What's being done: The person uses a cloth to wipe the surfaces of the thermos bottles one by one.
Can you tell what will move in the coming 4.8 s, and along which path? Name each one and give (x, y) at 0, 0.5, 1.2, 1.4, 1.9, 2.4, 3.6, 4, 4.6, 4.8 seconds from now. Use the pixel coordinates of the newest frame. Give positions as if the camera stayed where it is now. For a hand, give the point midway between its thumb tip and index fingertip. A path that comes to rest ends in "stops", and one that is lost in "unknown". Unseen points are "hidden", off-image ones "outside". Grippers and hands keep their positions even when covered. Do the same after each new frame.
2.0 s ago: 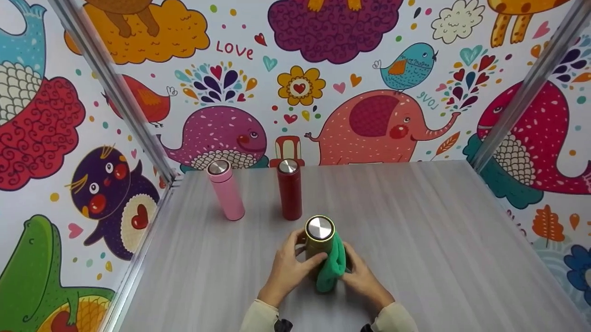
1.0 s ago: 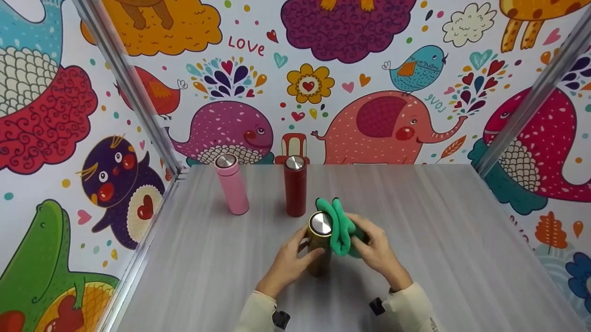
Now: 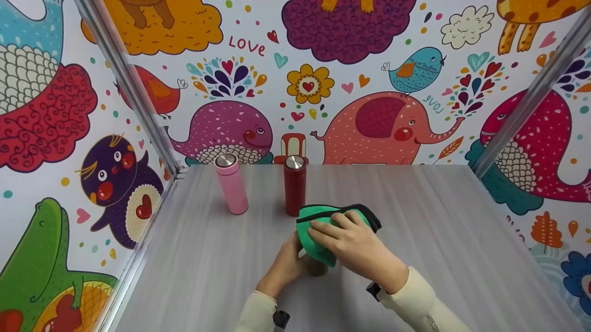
gold thermos bottle: (315, 266) (318, 251) (316, 267) (315, 266) (319, 254) (319, 248) (297, 234) (288, 230) (282, 224) (281, 224)
green cloth: (319, 231) (334, 229) (323, 236) (319, 232) (330, 227) (340, 235) (368, 228) (362, 232) (347, 246) (347, 251)
left hand: (315, 242) (317, 238) (315, 242) (315, 241) (316, 237) (317, 237) (273, 235) (262, 235) (256, 232) (257, 232)
right hand: (316, 242) (334, 231) (318, 244) (314, 236) (333, 226) (344, 239) (383, 228) (375, 231) (355, 247) (355, 250)

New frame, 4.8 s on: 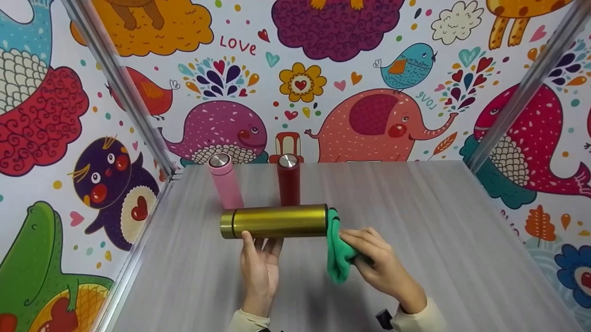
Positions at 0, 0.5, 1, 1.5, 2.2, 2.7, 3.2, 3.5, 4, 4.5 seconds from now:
gold thermos bottle: (274, 222) (279, 228) (272, 224) (274, 226) (272, 227) (275, 226) (287, 216) (315, 177) (361, 159) (364, 179)
green cloth: (340, 248) (340, 234) (337, 241) (337, 248) (337, 238) (338, 248) (359, 235) (377, 238) (392, 243) (399, 247)
left hand: (250, 231) (253, 236) (246, 233) (250, 235) (247, 234) (249, 234) (262, 218) (303, 177) (355, 151) (362, 172)
right hand: (348, 247) (350, 233) (345, 242) (346, 245) (345, 239) (346, 247) (370, 238) (387, 243) (402, 246) (409, 249)

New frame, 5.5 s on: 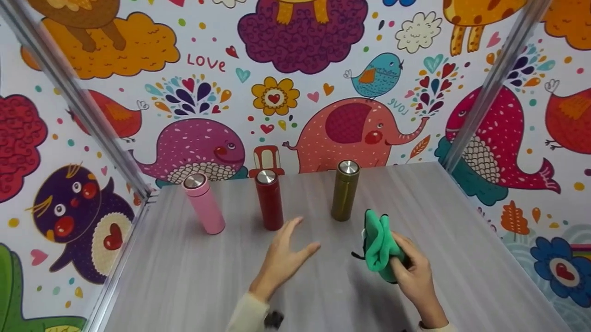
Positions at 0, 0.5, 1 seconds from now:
green cloth: (380, 244) (371, 242) (342, 249)
left hand: (310, 234) (270, 273) (279, 272)
right hand: (388, 246) (379, 244) (347, 248)

